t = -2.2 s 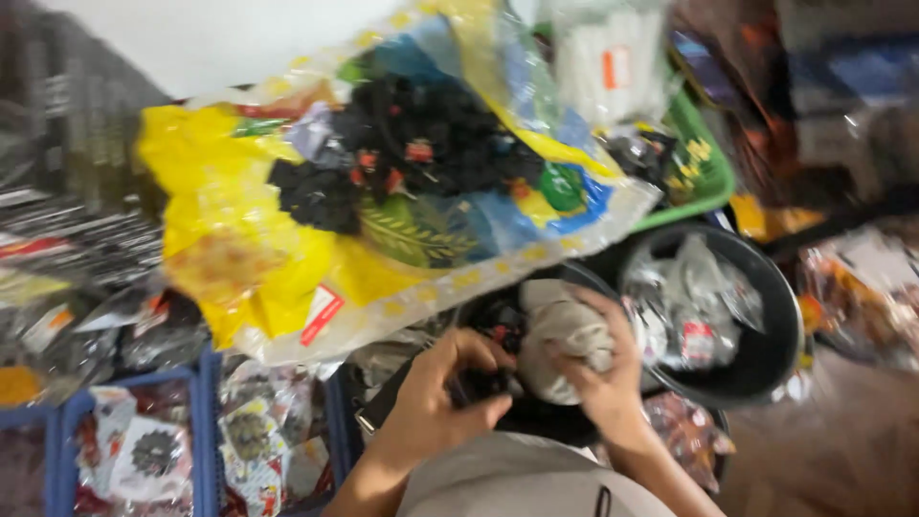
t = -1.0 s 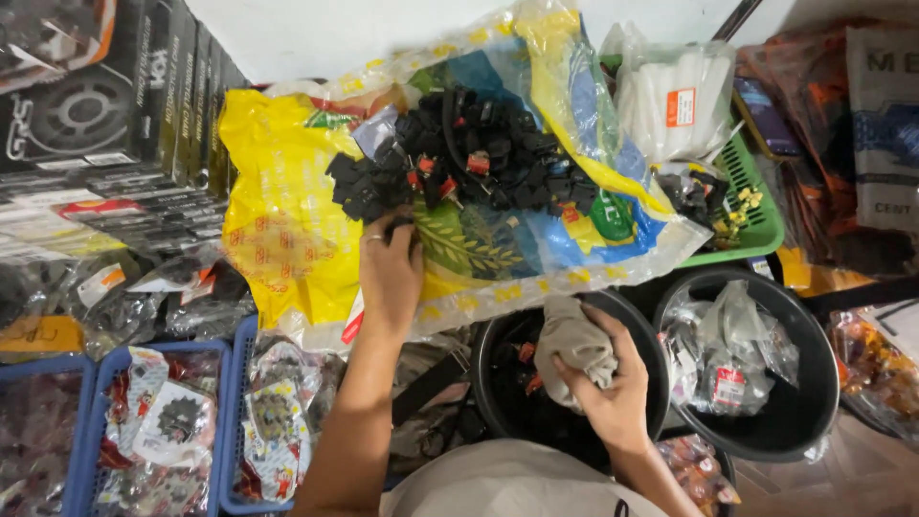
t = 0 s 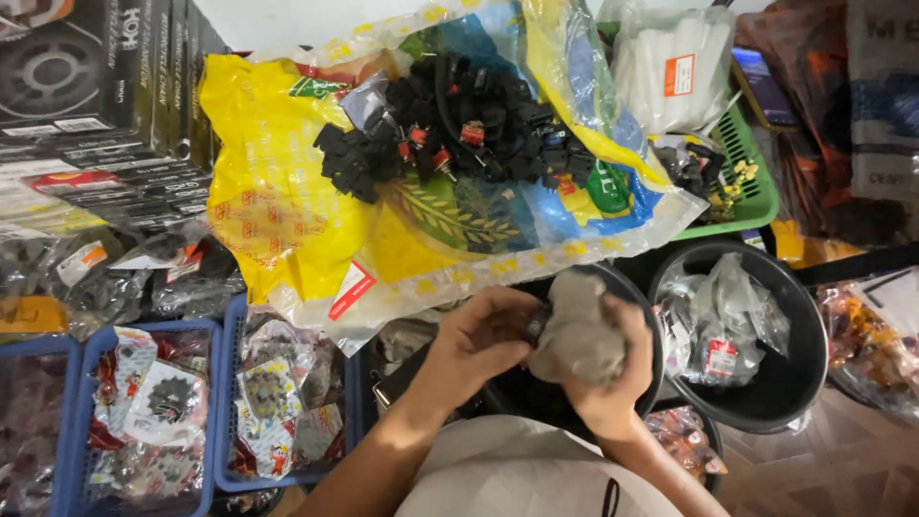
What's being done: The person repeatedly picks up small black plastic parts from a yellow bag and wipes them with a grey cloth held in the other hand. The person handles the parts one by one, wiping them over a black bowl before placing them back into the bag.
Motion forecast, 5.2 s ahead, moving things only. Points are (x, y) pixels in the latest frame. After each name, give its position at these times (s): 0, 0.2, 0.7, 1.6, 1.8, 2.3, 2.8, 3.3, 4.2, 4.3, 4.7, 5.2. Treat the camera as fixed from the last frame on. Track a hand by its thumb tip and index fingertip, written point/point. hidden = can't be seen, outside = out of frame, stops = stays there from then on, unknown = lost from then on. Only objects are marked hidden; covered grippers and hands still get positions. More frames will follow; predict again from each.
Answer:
grey cloth: (579, 333) (580, 339) (605, 336) (602, 329) (608, 350) (594, 338) (591, 344) (601, 334) (612, 329) (598, 342) (628, 325) (619, 332)
small black plastic part: (534, 325) (534, 326) (532, 308) (525, 345) hidden hidden hidden hidden hidden hidden hidden hidden
small black plastic part: hidden hidden hidden hidden hidden (356, 181) (502, 266) (550, 319) (549, 325) (545, 335) (569, 323) (554, 322)
left hand: (525, 354)/(534, 306) (536, 353)/(549, 311) (532, 338)/(527, 289) (543, 359)/(553, 344) (542, 346)/(550, 337) (385, 203)/(363, 167) (500, 298)/(502, 251) (538, 351)/(547, 303) (541, 347)/(562, 287) (549, 358)/(572, 291) (541, 348)/(579, 296) (540, 345)/(558, 295)
right hand: (559, 353)/(617, 307) (560, 359)/(612, 308) (584, 350)/(643, 304) (582, 344)/(628, 297) (596, 365)/(636, 310) (579, 352)/(613, 298) (576, 364)/(630, 314) (584, 353)/(642, 309) (588, 346)/(636, 290) (568, 369)/(615, 308) (603, 341)/(650, 285) (579, 346)/(627, 296)

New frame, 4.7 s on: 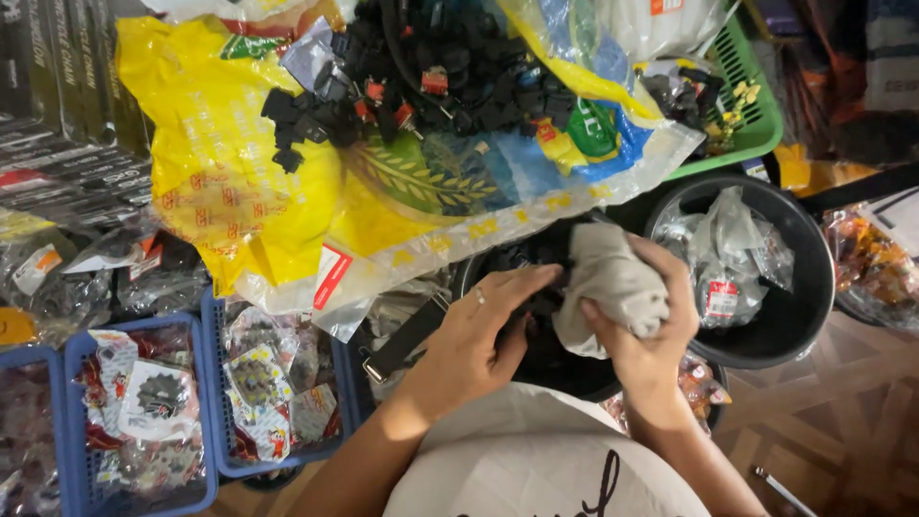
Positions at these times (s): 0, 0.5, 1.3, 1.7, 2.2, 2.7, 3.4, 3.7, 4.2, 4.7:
grey cloth: (612, 289) (602, 297) (585, 313) (565, 305) (562, 293) (558, 304) (560, 316) (558, 308) (561, 308) (584, 308)
small black plastic part: hidden hidden hidden hidden (371, 101) (499, 305) (511, 306) hidden hidden hidden
left hand: (518, 327)/(551, 269) (517, 322)/(531, 268) (489, 273)/(495, 241) (407, 153)/(402, 118) (399, 142)/(381, 97) (514, 331)/(518, 291) (527, 322)/(534, 281) (522, 320)/(528, 278) (524, 319)/(528, 283) (529, 322)/(537, 286)
right hand: (586, 309)/(633, 243) (561, 315)/(609, 257) (568, 333)/(605, 269) (549, 324)/(575, 260) (545, 310)/(569, 245) (538, 327)/(553, 259) (543, 342)/(552, 278) (541, 338)/(550, 271) (547, 342)/(557, 274) (562, 331)/(593, 266)

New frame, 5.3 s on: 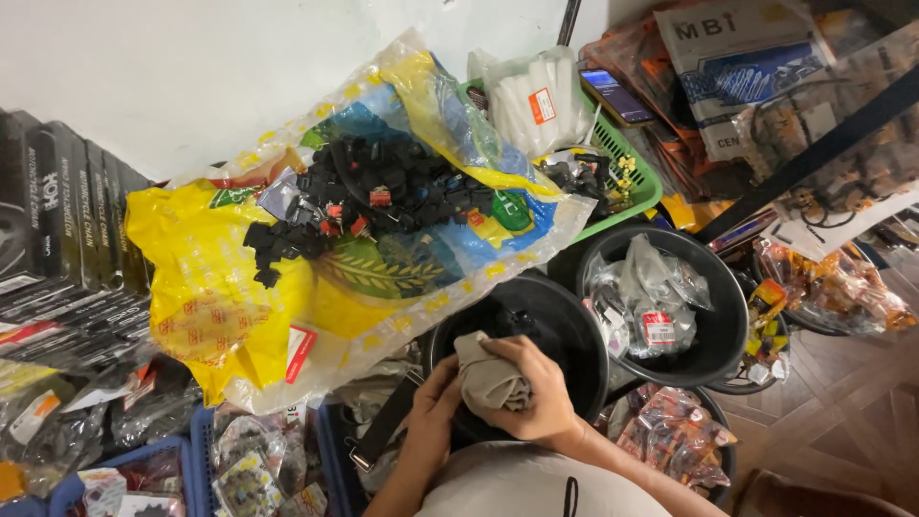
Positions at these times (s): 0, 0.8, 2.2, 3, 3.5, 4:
grey cloth: (491, 375) (510, 362) (522, 337) (490, 359) (472, 377) (484, 377)
small black plastic part: hidden hidden hidden (317, 273) (426, 377) (443, 383)
left hand: (461, 383)/(471, 356) (467, 385)/(481, 363) (488, 406)/(455, 349) (338, 282)/(328, 253) (438, 388)/(434, 361) (455, 396)/(452, 365)
right hand: (477, 401)/(485, 340) (495, 379)/(509, 325) (505, 353)/(535, 306) (485, 384)/(492, 326) (461, 403)/(465, 345) (473, 399)/(480, 342)

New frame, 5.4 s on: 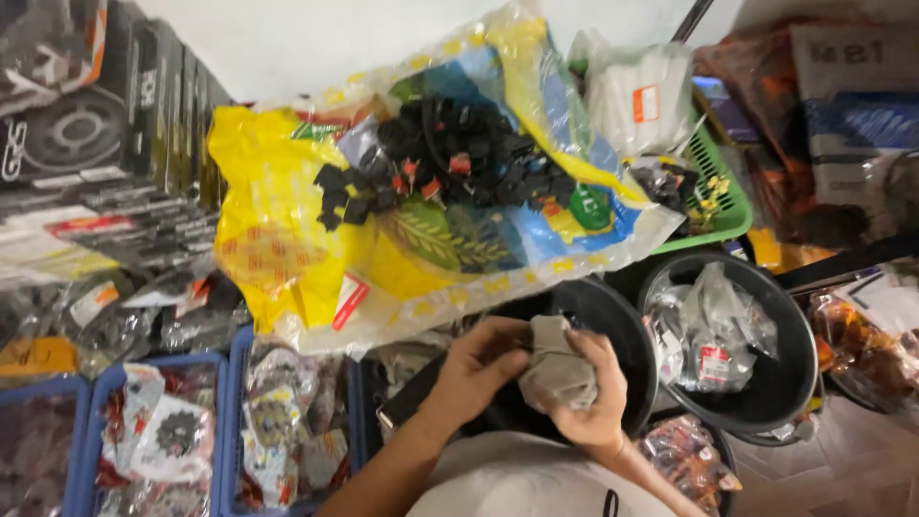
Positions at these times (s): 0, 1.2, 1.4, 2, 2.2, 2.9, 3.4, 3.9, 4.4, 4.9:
grey cloth: (559, 369) (574, 366) (617, 349) (562, 354) (554, 359) (545, 370) (575, 356) (563, 359) (570, 360) (575, 353)
small black plastic part: (514, 349) (525, 369) hidden hidden hidden hidden hidden hidden hidden hidden
small black plastic part: (329, 220) (329, 220) (329, 220) (316, 216) (321, 214) (499, 336) (513, 347) (523, 351) (518, 342) (523, 355)
left hand: (522, 362)/(526, 331) (533, 393)/(535, 321) (544, 397)/(533, 319) (349, 242)/(344, 222) (349, 242)/(342, 221) (495, 367)/(501, 326) (492, 360)/(512, 332) (509, 363)/(527, 334) (526, 375)/(516, 305) (535, 399)/(532, 329)
right hand: (544, 389)/(571, 334) (566, 395)/(573, 334) (599, 362)/(637, 318) (547, 370)/(568, 316) (538, 377)/(558, 321) (532, 391)/(559, 333) (548, 371)/(588, 320) (531, 373)/(568, 322) (542, 381)/(575, 322) (550, 368)/(581, 319)

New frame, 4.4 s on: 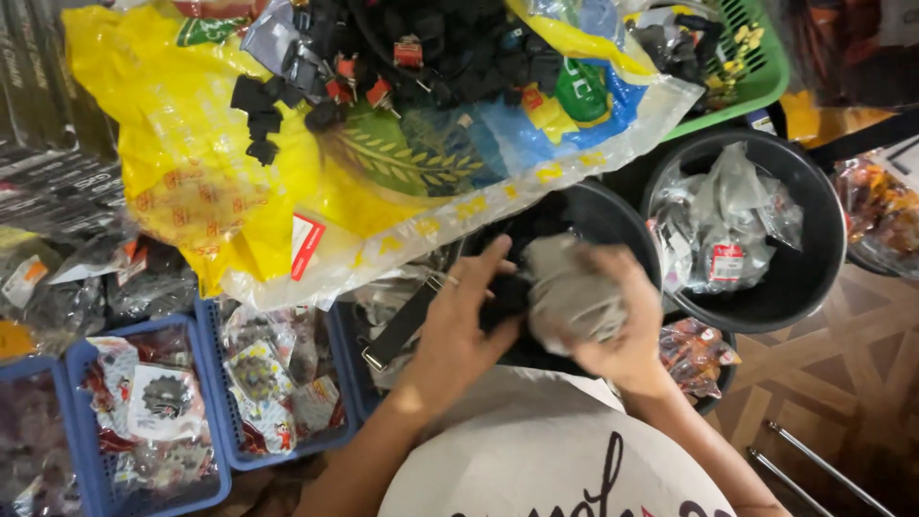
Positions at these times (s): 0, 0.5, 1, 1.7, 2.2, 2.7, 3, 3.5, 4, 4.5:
grey cloth: (573, 294) (578, 283) (595, 282) (536, 308) (569, 296) (588, 301) (587, 292) (560, 312) (587, 298) (567, 305)
small black plastic part: (261, 149) (261, 149) (255, 128) hidden hidden (522, 304) (521, 314) (515, 308) (489, 308) hidden
left hand: (521, 315)/(504, 239) (532, 339)/(525, 266) (294, 172)/(289, 143) (469, 277)/(476, 249) (514, 305)/(522, 288) (511, 303)/(522, 286) (512, 309)/(523, 296) (520, 315)/(526, 299) (504, 303)/(498, 286) (337, 143)/(328, 113)
right hand: (540, 320)/(578, 249) (549, 301)/(587, 243) (574, 292)/(620, 237) (520, 335)/(546, 268) (539, 321)/(570, 257) (548, 323)/(587, 261) (553, 305)/(596, 251) (522, 332)/(561, 271) (560, 319)/(608, 261) (550, 321)/(578, 262)

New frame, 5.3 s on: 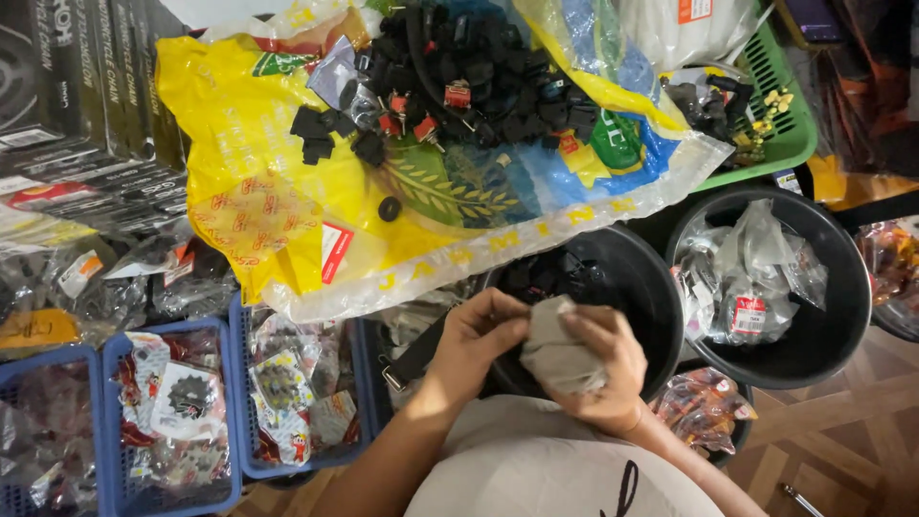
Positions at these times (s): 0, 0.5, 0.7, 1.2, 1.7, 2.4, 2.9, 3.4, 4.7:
grey cloth: (563, 346) (596, 322) (579, 338) (635, 302) (606, 319) (625, 323) (623, 323) (613, 328) (595, 338)
small black plastic part: (523, 309) (540, 314) (541, 314) (556, 319) (546, 318) hidden hidden hidden hidden
round black plastic ring: (389, 208) (389, 208) (389, 208) (389, 208) (389, 208) (389, 208) (387, 206) (557, 306) hidden
left hand: (521, 327)/(525, 317) (532, 321)/(538, 313) (542, 319)/(549, 314) (552, 338)/(549, 312) (544, 335)/(551, 285) (482, 264)/(477, 250) (413, 215)/(411, 201) (557, 322)/(565, 301) (562, 340)/(564, 313)
right hand: (547, 361)/(581, 311) (565, 358)/(612, 298) (550, 367)/(593, 306) (602, 318)/(654, 268) (573, 340)/(617, 282) (595, 329)/(654, 291) (591, 329)/(648, 292) (575, 351)/(626, 297) (565, 359)/(603, 303)

